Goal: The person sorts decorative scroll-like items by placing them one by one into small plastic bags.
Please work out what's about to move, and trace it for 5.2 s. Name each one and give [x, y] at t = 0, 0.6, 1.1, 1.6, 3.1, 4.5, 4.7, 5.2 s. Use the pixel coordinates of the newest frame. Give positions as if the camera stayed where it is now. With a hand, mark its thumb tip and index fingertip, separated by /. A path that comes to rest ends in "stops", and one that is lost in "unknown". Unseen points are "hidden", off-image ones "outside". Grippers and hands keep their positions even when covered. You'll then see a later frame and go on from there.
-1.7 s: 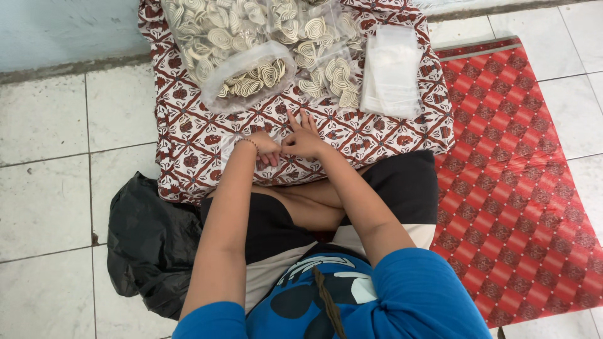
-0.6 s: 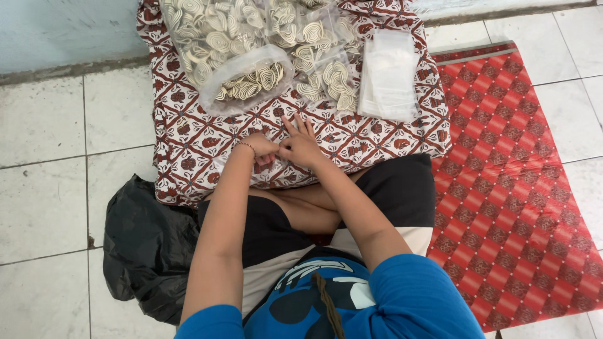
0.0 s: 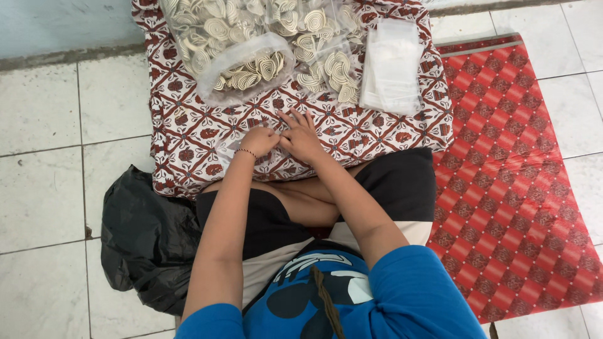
small clear empty plastic bag: [254, 144] [252, 141] [249, 124] [242, 124] [245, 124] [292, 117] [294, 116] [299, 118]
left hand: [277, 139]/[275, 145] [285, 136]/[260, 126] [275, 130]/[266, 125] [268, 136]/[256, 120] [268, 125]/[258, 111] [283, 153]/[285, 145] [281, 150]/[283, 142] [282, 151]/[289, 141]
right hand: [280, 141]/[279, 143] [278, 144]/[284, 142] [271, 129]/[279, 130] [268, 135]/[268, 129] [269, 132]/[269, 126] [282, 150]/[283, 148] stops

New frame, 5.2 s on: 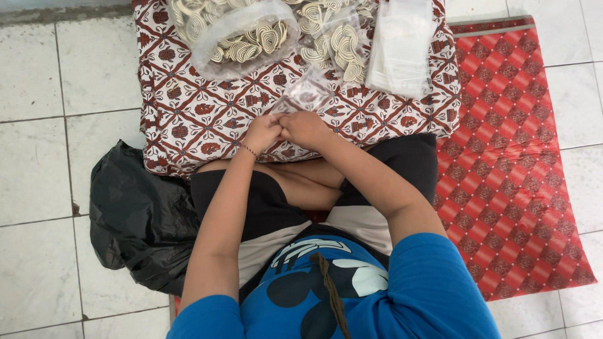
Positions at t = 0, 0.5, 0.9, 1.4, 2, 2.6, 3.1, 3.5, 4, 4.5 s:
small clear empty plastic bag: [301, 96] [300, 92] [294, 89] [281, 90] [261, 80] [279, 95] [279, 102] [272, 110] [271, 106] [276, 120]
left hand: [282, 131]/[290, 121] [281, 129]/[284, 123] [277, 119]/[283, 115] [276, 117]/[279, 111] [277, 121]/[279, 119] [281, 129]/[283, 119] [255, 114]/[246, 99] [249, 115]/[245, 110] [255, 108]/[238, 100] [264, 113]/[270, 110]
right hand: [282, 129]/[285, 128] [281, 132]/[289, 130] [277, 122]/[282, 123] [272, 142]/[271, 142] [279, 125]/[277, 118] [287, 112]/[289, 114] [309, 104]/[308, 95] [297, 105]/[299, 98] [290, 110]/[294, 111] [284, 120]/[283, 118]

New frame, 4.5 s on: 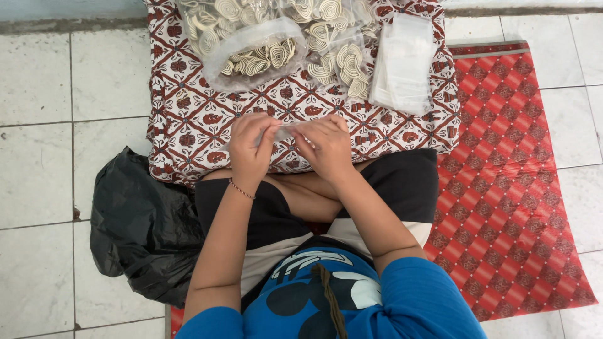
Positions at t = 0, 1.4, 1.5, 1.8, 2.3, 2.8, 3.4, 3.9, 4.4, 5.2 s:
small clear empty plastic bag: [285, 132] [283, 116] [284, 120] [292, 133] [294, 133] [289, 132] [282, 128] [279, 124] [281, 131] [267, 123]
left hand: [274, 125]/[280, 122] [227, 129]/[239, 114] [229, 133]/[242, 121] [247, 149]/[253, 136] [259, 152]/[260, 137] [246, 139]/[249, 134] [234, 133]/[233, 133] [235, 133]/[228, 127] [236, 137]/[230, 136] [229, 142]/[224, 136]
right hand: [293, 132]/[292, 130] [332, 116]/[320, 103] [335, 117]/[322, 106] [337, 119]/[325, 111] [335, 121]/[324, 113] [336, 121]/[324, 116] [323, 132]/[316, 133] [322, 130]/[316, 135] [313, 149]/[315, 142] [317, 145]/[316, 131]

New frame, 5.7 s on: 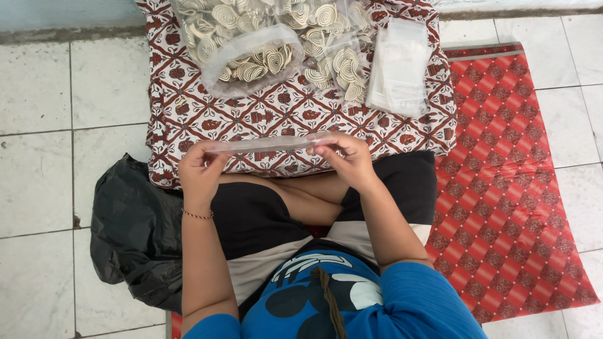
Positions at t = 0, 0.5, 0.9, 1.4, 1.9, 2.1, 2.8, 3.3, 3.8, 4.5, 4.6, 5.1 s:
small clear empty plastic bag: [267, 144] [270, 144] [276, 151] [273, 148] [283, 143] [284, 141] [281, 151] [281, 139] stops
left hand: [232, 151]/[227, 149] [229, 151]/[225, 151] [229, 159]/[227, 153] [215, 149]/[214, 149] [242, 160]/[233, 150] [240, 156]/[234, 157] [236, 162]/[229, 150] [219, 149]/[217, 147] [237, 154]/[231, 154] [243, 156]/[225, 152] [240, 154]/[226, 153] [231, 150]/[228, 153]
right hand: [312, 148]/[310, 144] [311, 151]/[306, 148] [313, 154]/[309, 149] [308, 163]/[306, 153] [321, 146]/[313, 138] [324, 138]/[318, 137] [318, 151]/[314, 144] stops

